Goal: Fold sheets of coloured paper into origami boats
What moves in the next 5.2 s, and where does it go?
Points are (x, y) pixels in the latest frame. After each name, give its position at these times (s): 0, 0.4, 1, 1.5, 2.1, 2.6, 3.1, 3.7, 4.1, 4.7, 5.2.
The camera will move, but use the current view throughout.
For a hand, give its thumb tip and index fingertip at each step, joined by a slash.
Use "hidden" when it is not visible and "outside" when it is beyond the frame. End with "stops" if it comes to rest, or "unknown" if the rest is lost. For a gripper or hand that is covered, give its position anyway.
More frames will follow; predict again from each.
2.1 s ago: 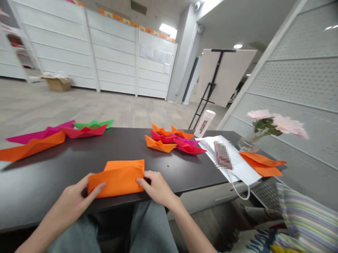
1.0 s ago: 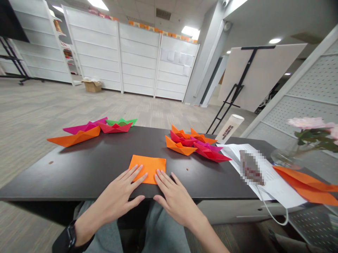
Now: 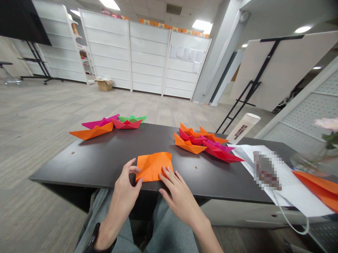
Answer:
orange sheet of origami paper: (154, 167) (159, 177) (161, 168) (155, 170) (160, 171) stops
left hand: (139, 175)/(138, 161) (145, 201)/(158, 201) (159, 186)/(162, 180) (163, 199)/(164, 186) (150, 172)/(156, 166) (156, 180)/(160, 173) stops
right hand: (162, 190)/(158, 175) (177, 187)/(190, 168) (177, 183)/(176, 188) (167, 187)/(163, 177) (168, 185)/(164, 180) (169, 179)/(165, 179) (167, 170)/(168, 153) (176, 162)/(175, 153) (179, 160)/(176, 159) (179, 160)/(177, 157) (180, 171)/(170, 166)

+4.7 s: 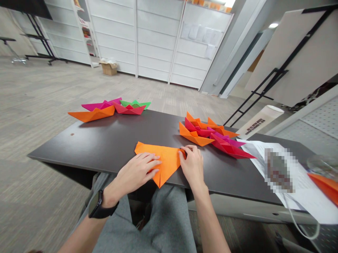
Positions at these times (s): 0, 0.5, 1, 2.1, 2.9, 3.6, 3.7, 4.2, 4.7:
orange sheet of origami paper: (163, 160) (163, 160) (163, 162) (164, 159) (162, 164) (163, 162) (163, 164) (169, 164) (166, 161)
left hand: (157, 170)/(162, 163) (156, 169)/(161, 164) (157, 170)/(160, 160) (142, 155)/(137, 147) (137, 164)/(136, 165) (153, 163)/(156, 151) (153, 163)/(154, 158) (152, 154)/(155, 155) (153, 153)/(154, 153)
right hand: (183, 151)/(181, 148) (183, 163)/(173, 157) (182, 177)/(169, 166) (187, 160)/(190, 149) (187, 175)/(183, 173) (185, 170)/(185, 164) (184, 171)/(184, 167) (191, 169)/(188, 173) (186, 167)/(183, 165)

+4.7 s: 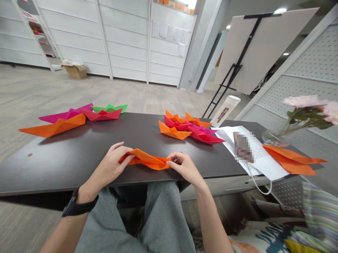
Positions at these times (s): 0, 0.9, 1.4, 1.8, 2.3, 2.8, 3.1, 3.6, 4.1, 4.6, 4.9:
orange sheet of origami paper: (147, 160) (145, 163) (144, 159) (143, 160) (143, 158) (142, 157) (144, 157) (149, 151) (149, 152) stops
left hand: (133, 155)/(135, 155) (136, 162)/(135, 151) (132, 169)/(135, 150) (130, 167)/(133, 151) (129, 161)/(130, 153) (129, 163)/(130, 154) (128, 162)/(127, 154) (121, 153)/(122, 154) (126, 159)/(125, 160) (125, 155)/(126, 161) (125, 156)/(127, 158)
right hand: (167, 161)/(165, 160) (166, 166)/(163, 161) (170, 166)/(165, 166) (167, 166)/(166, 163) (167, 163)/(169, 158) (164, 163)/(162, 160) (165, 162)/(163, 169) (169, 158)/(168, 166) (169, 158)/(167, 166) (168, 159)/(165, 161) (167, 163)/(165, 153)

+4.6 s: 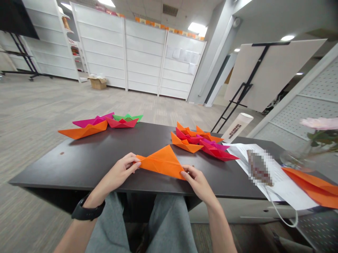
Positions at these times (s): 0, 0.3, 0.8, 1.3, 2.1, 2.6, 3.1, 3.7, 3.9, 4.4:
orange sheet of origami paper: (163, 162) (163, 164) (162, 164) (163, 162) (162, 161) (162, 161) (161, 160) (157, 150) (154, 148) (157, 147)
left hand: (141, 162)/(141, 168) (141, 163)/(141, 165) (143, 167)/(141, 167) (143, 167)/(138, 160) (144, 165)/(142, 166) (143, 164)/(141, 163) unknown
right hand: (181, 171)/(177, 173) (179, 175)/(177, 165) (180, 172)/(179, 165) (181, 170)/(177, 169) (181, 169)/(178, 169) (181, 169)/(178, 172) (181, 168)/(176, 171) (175, 158)/(173, 153) (154, 146)/(156, 133) (151, 144)/(154, 128)

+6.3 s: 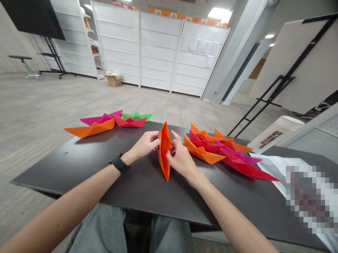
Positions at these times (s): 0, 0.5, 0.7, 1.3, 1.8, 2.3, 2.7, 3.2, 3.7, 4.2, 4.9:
orange sheet of origami paper: (165, 150) (167, 146) (165, 148) (159, 154) (160, 155) (160, 154) (162, 152) (162, 148) (164, 142) (163, 143) (161, 151)
left hand: (162, 141)/(161, 143) (155, 143)/(155, 141) (150, 143)/(156, 140) (150, 158)/(157, 158) (158, 161)/(159, 148) (156, 160)/(162, 138) (157, 153)/(161, 142) (159, 148)/(157, 144) (158, 142)/(158, 129) (155, 148)/(159, 140) (154, 151)/(156, 150)
right hand: (169, 151)/(171, 131) (176, 146)/(174, 140) (178, 147)/(174, 139) (173, 160)/(159, 152) (167, 164)/(165, 168) (165, 166)/(166, 153) (167, 161)/(168, 143) (170, 150)/(171, 146) (172, 146)/(176, 132) (174, 150)/(168, 142) (164, 163)/(165, 153)

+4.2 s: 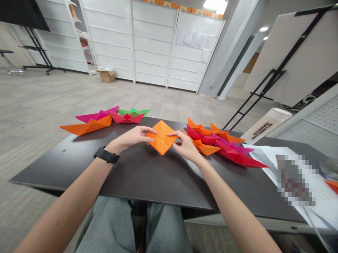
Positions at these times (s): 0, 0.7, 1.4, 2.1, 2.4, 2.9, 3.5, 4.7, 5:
orange sheet of origami paper: (162, 138) (160, 146) (160, 148) (152, 157) (154, 154) (166, 134) (156, 152) (159, 146) (158, 146)
left hand: (154, 142)/(158, 135) (153, 146)/(155, 145) (153, 145)/(157, 144) (156, 149)/(162, 140) (157, 146)/(157, 141) (160, 131)/(157, 128) (143, 148)/(150, 149) (149, 150)/(150, 152) (147, 146)/(149, 146)
right hand: (173, 144)/(167, 137) (163, 156)/(164, 147) (170, 147)/(164, 145) (166, 151)/(161, 145) (164, 146)/(165, 139) (161, 148)/(164, 134) (168, 156)/(156, 149) (167, 152)/(168, 156) (168, 152)/(167, 155)

